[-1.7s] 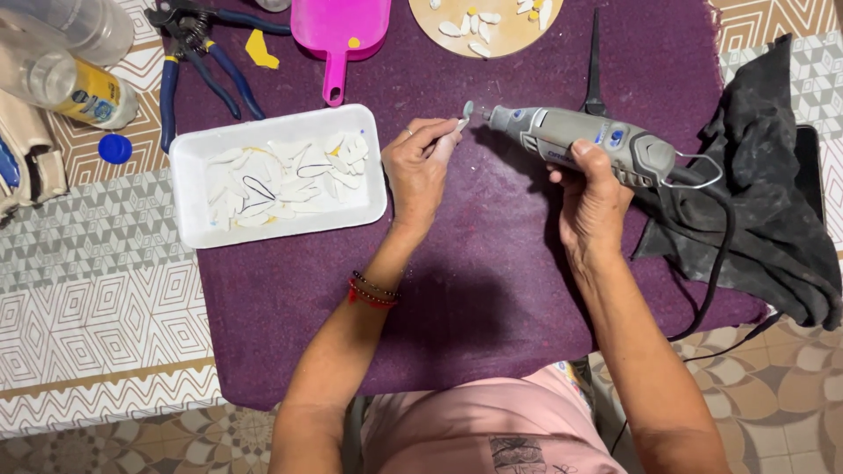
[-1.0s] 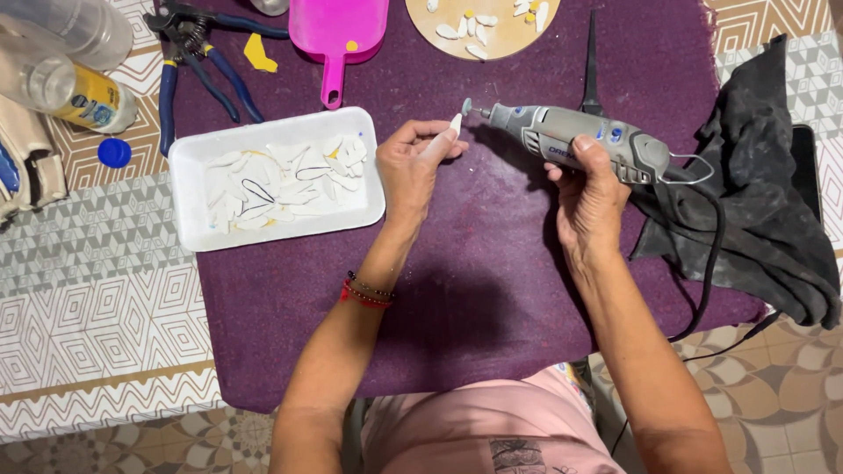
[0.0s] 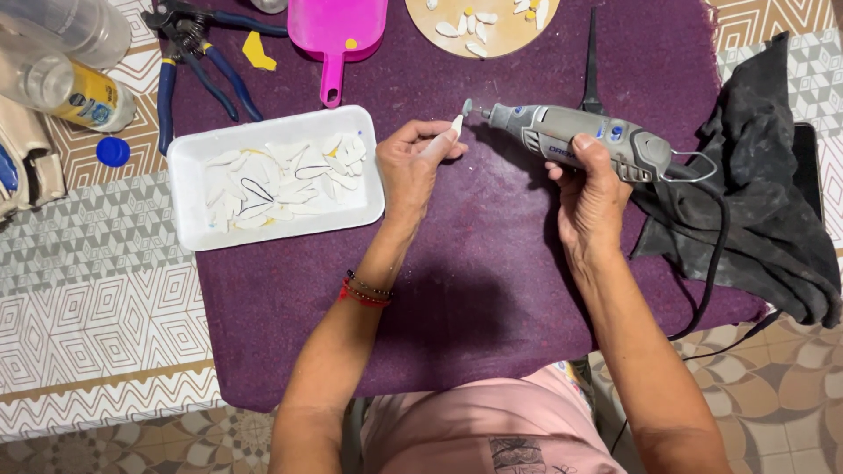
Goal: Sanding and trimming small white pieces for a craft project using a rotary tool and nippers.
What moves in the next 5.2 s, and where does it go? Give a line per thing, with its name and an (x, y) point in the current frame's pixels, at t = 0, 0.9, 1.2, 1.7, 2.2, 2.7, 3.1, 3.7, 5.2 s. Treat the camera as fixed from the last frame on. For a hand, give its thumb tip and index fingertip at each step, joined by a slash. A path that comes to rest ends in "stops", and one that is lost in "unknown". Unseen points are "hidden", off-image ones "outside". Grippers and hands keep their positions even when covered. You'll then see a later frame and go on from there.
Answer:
gray rotary tool: (577, 137) (578, 139) (577, 137) (589, 133) (587, 133) (594, 135) (616, 128) stops
slender white petal piece: (457, 125) (455, 124) (460, 127) (454, 125) (451, 118) hidden hidden hidden outside
rounded white petal piece: hidden hidden hidden hidden hidden outside outside hidden (463, 72)
left hand: (456, 133)/(452, 122) (454, 131)/(450, 120) (458, 135)/(455, 125) (452, 134)/(448, 117) (444, 125)/(430, 108) (319, 165)/(319, 156) (430, 42)/(444, 22) outside (468, 86)/(455, 55)
right hand: (575, 130)/(586, 132) (580, 132)/(590, 131) (579, 129)/(589, 130) (599, 127)/(597, 135) (598, 127)/(594, 131) (606, 128)/(603, 135) (623, 128)/(623, 133) (624, 132)/(628, 132) (630, 125)/(622, 129)

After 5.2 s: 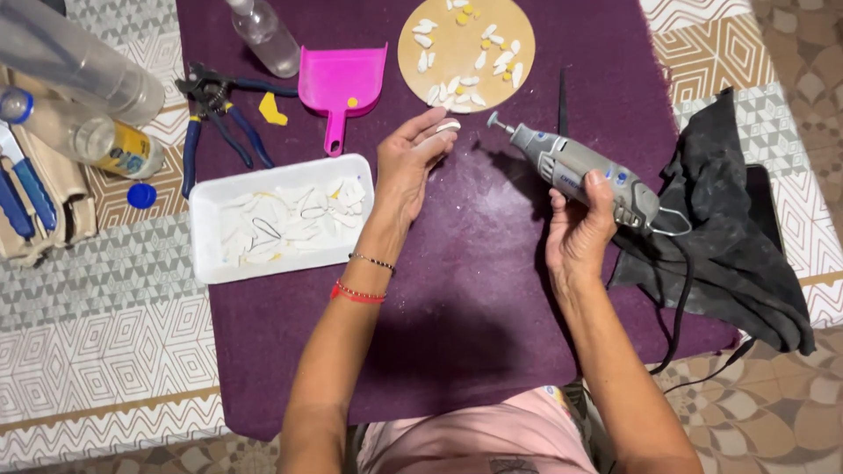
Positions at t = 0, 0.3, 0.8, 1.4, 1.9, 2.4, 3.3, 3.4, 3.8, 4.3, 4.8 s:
gray rotary tool: (582, 171) (577, 171) (572, 175) (565, 184) (546, 189) stops
rounded white petal piece: (447, 126) (438, 140) (429, 146) (443, 156) (443, 161) (444, 162) (442, 162) (441, 163) (444, 159) stops
left hand: (452, 138)/(441, 112) (439, 149)/(427, 133) (433, 154)/(419, 138) (451, 161)/(440, 153) (447, 165)/(443, 163) stops
right hand: (592, 171)/(588, 173) (575, 171)/(578, 177) (595, 170)/(590, 171) (571, 185)/(573, 182) (541, 189)/(560, 183) (545, 188)/(562, 183) (540, 187)/(557, 184) (545, 184)/(560, 180) (538, 189)/(553, 185) (546, 181)/(561, 177) (539, 190)/(554, 185)

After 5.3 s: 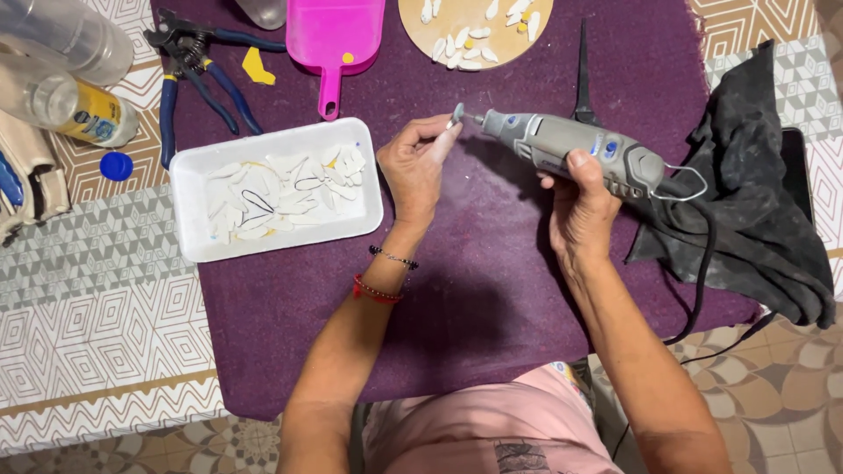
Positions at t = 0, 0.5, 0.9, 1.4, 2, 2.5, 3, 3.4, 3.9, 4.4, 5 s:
right hand: (574, 146)/(584, 140) (560, 148)/(573, 143) (574, 138)/(576, 144) (577, 141)/(581, 142) (562, 147)/(574, 143) (572, 148)/(579, 145) (590, 143)/(588, 146) (590, 135)/(585, 140) (575, 142)/(574, 143) stops

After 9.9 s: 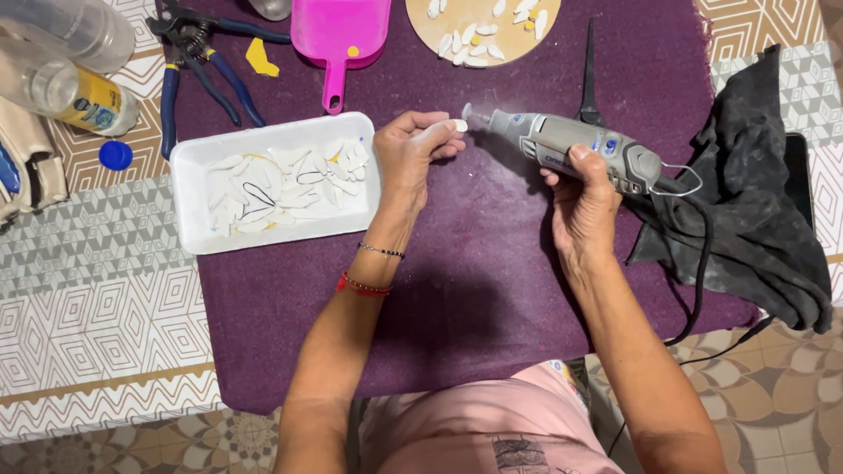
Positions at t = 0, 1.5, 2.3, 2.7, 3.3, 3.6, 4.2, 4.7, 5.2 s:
left hand: (453, 125)/(447, 116) (456, 129)/(450, 127) (450, 126)/(445, 125) (451, 126)/(446, 125) (455, 128)/(450, 127) (452, 125)/(447, 124) (462, 125)/(454, 94) (464, 131)/(454, 114) (465, 131)/(459, 120)
right hand: (572, 145)/(572, 148) (571, 145)/(574, 146) (571, 146)/(570, 149) (572, 147)/(569, 150) (567, 146)/(569, 149) (568, 146)/(568, 149) (589, 142)/(586, 142) (580, 145)/(578, 146) (574, 146)/(573, 147)

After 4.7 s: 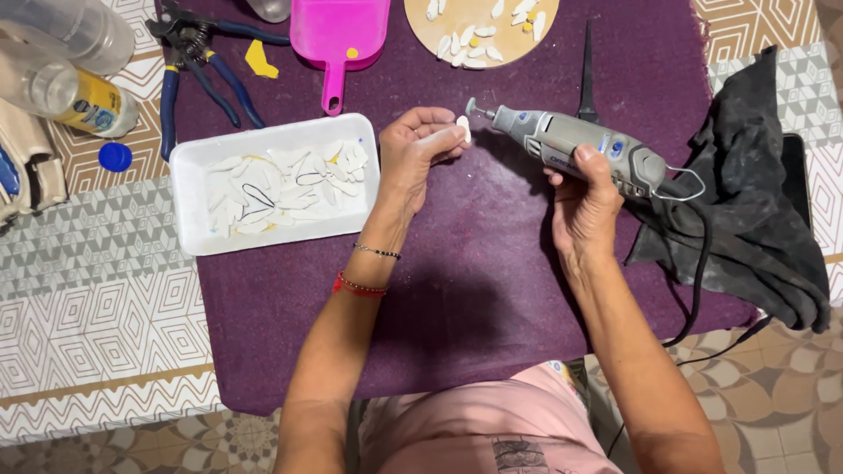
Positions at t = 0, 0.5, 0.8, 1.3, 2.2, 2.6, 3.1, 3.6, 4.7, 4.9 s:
left hand: (463, 133)/(453, 116) (464, 133)/(458, 122) (461, 131)/(456, 120) (461, 130)/(454, 120) (459, 130)/(451, 119) (455, 128)/(447, 118) (459, 129)/(456, 116) (454, 126)/(449, 115) (448, 122)/(442, 113) (448, 121)/(442, 112)

